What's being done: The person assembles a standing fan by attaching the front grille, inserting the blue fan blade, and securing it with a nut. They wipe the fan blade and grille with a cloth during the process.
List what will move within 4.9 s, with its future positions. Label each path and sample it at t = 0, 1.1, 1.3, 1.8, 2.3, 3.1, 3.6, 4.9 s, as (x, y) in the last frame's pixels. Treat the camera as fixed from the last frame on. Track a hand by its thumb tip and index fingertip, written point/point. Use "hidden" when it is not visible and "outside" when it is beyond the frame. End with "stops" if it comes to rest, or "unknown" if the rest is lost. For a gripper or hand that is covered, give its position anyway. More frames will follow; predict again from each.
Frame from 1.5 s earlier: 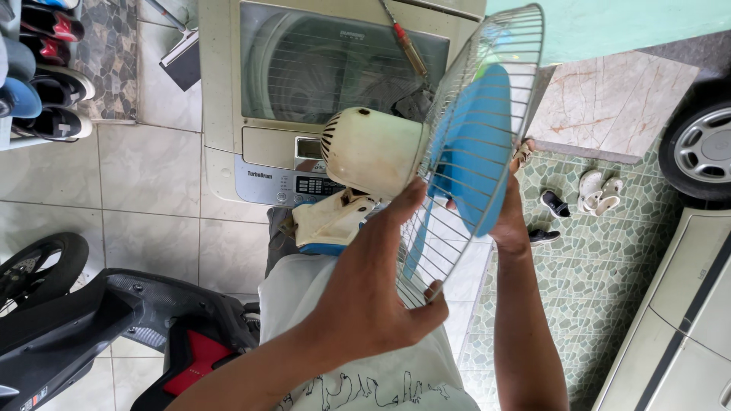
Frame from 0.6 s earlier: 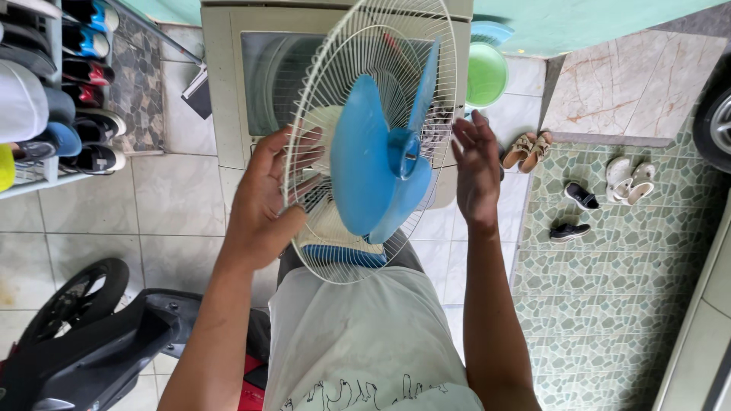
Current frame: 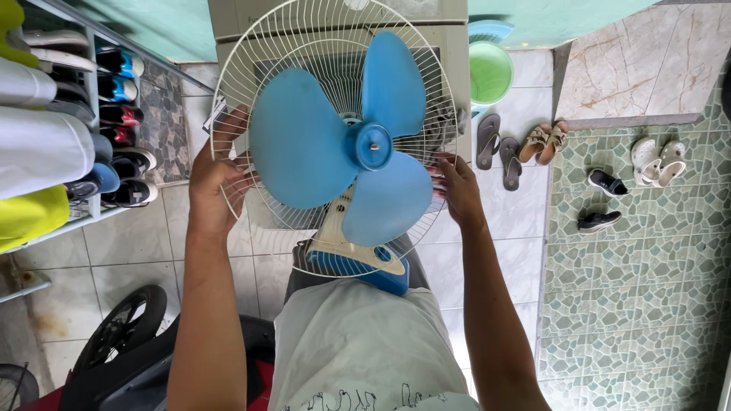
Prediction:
electric fan with blue blades: (343, 154) (352, 114) (335, 109) (319, 113) outside stops
left hand: (232, 170)/(245, 114) (243, 91)/(250, 64) (217, 56)/(225, 39) (228, 96)/(168, 56) (453, 264)/(463, 233) (566, 383)/(587, 376) outside outside
right hand: (443, 160)/(437, 153) (451, 141)/(461, 123) (421, 146)/(427, 130) (419, 155)/(429, 135) (463, 234)/(478, 215) outside outside outside

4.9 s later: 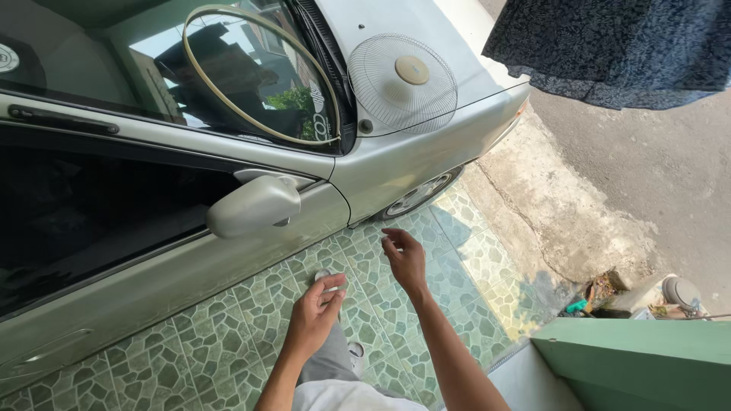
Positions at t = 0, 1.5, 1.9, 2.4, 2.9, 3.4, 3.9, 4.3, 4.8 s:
dark round blade nut: (365, 127) outside outside hidden hidden hidden hidden hidden hidden
left hand: (343, 291)/(344, 275) outside outside outside unknown
right hand: (384, 238)/(384, 231) outside outside outside unknown

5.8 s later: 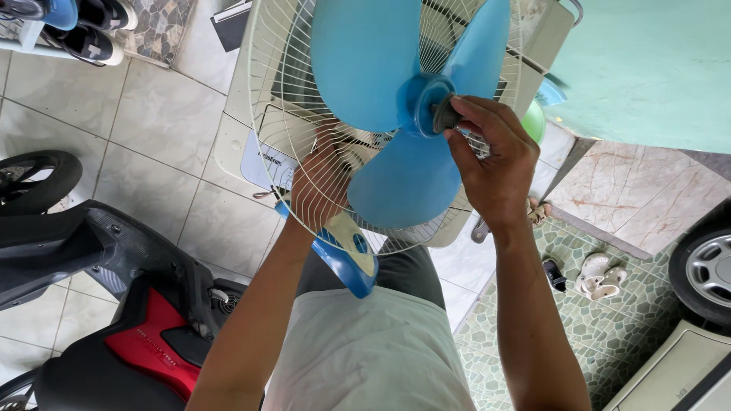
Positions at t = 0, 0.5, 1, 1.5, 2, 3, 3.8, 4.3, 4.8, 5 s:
electric fan with blue blades: (386, 128) (392, 133) (393, 135) (408, 137) stops
dark round blade nut: (447, 114) (452, 117) (455, 120) (454, 123) (453, 130) (443, 124) (444, 122) (458, 126) (456, 127) (446, 123)
left hand: (371, 167)/(325, 113) (374, 173)/(339, 122) (344, 173)/(333, 132) (376, 146)/(420, 124) (411, 146)/(408, 122) (409, 150)/(410, 124) stops
right hand: (447, 131)/(455, 99) (452, 134)/(461, 102) (453, 130)/(464, 108) (453, 141)/(464, 111) (454, 152)/(458, 116) (458, 123)/(468, 118) (456, 124)/(460, 129) (455, 127)/(471, 121) (456, 142)/(479, 110) (450, 119)/(458, 124)

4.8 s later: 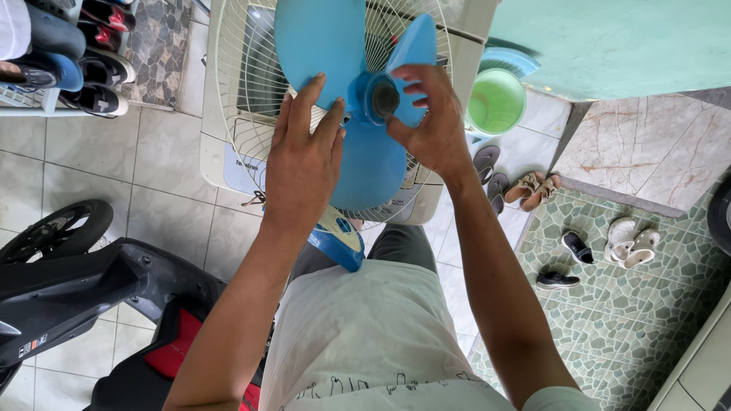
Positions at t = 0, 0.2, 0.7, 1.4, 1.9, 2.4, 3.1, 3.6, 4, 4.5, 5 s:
left hand: (343, 129)/(339, 102) (344, 132)/(340, 103) (343, 131)/(340, 101) (343, 133)/(339, 102) (342, 131)/(339, 101) (347, 134)/(336, 105) (350, 85)/(345, 121) stops
right hand: (389, 114)/(401, 80) (387, 94)/(397, 98) (402, 118)/(390, 95) (395, 117)/(387, 100) (390, 93)/(407, 78) (377, 86)/(397, 110) (375, 100)/(400, 103) (379, 82)/(390, 117) (375, 92)/(399, 106) (381, 80)/(393, 121) (374, 90)/(399, 108)

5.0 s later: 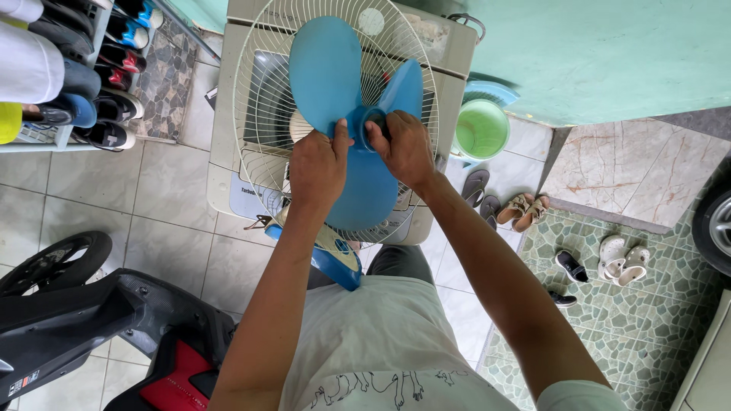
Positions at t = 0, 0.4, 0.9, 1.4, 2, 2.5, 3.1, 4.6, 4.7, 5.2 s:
electric fan with blue blades: (340, 139) (341, 138) (343, 141) (339, 138) (346, 137) (343, 147) (341, 153) (325, 145) (326, 142) (330, 142)
gray cloth: hidden hidden hidden hidden (423, 161) (414, 184) (484, 209) outside outside (450, 167)
left hand: (346, 123)/(343, 151) (345, 123)/(342, 152) (345, 123)/(340, 148) (344, 121)/(341, 148) (361, 150)/(323, 133) (241, 158)/(210, 121) (255, 153)/(242, 116) (234, 137)/(208, 83) (235, 130)/(210, 81) (249, 129)/(213, 85)
right hand: (366, 124)/(389, 139) (363, 132)/(385, 129) (372, 122)/(389, 150) (368, 119)/(385, 138) (462, 168)/(471, 161) (397, 192)/(424, 174) (500, 217)/(526, 199) outside outside (456, 160)/(457, 146)

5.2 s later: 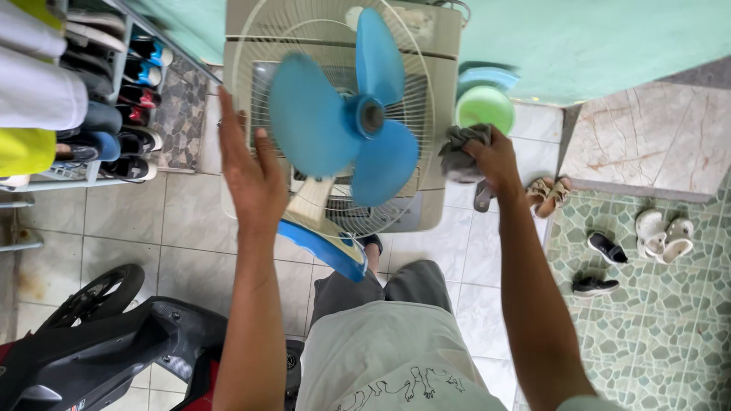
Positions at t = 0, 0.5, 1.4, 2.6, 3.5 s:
gray cloth: (464, 154) (487, 281) outside outside outside
left hand: (259, 127)/(223, 89) (483, 311)/(468, 239) outside outside outside
right hand: (469, 145)/(468, 132) (532, 286)/(505, 257) outside outside outside

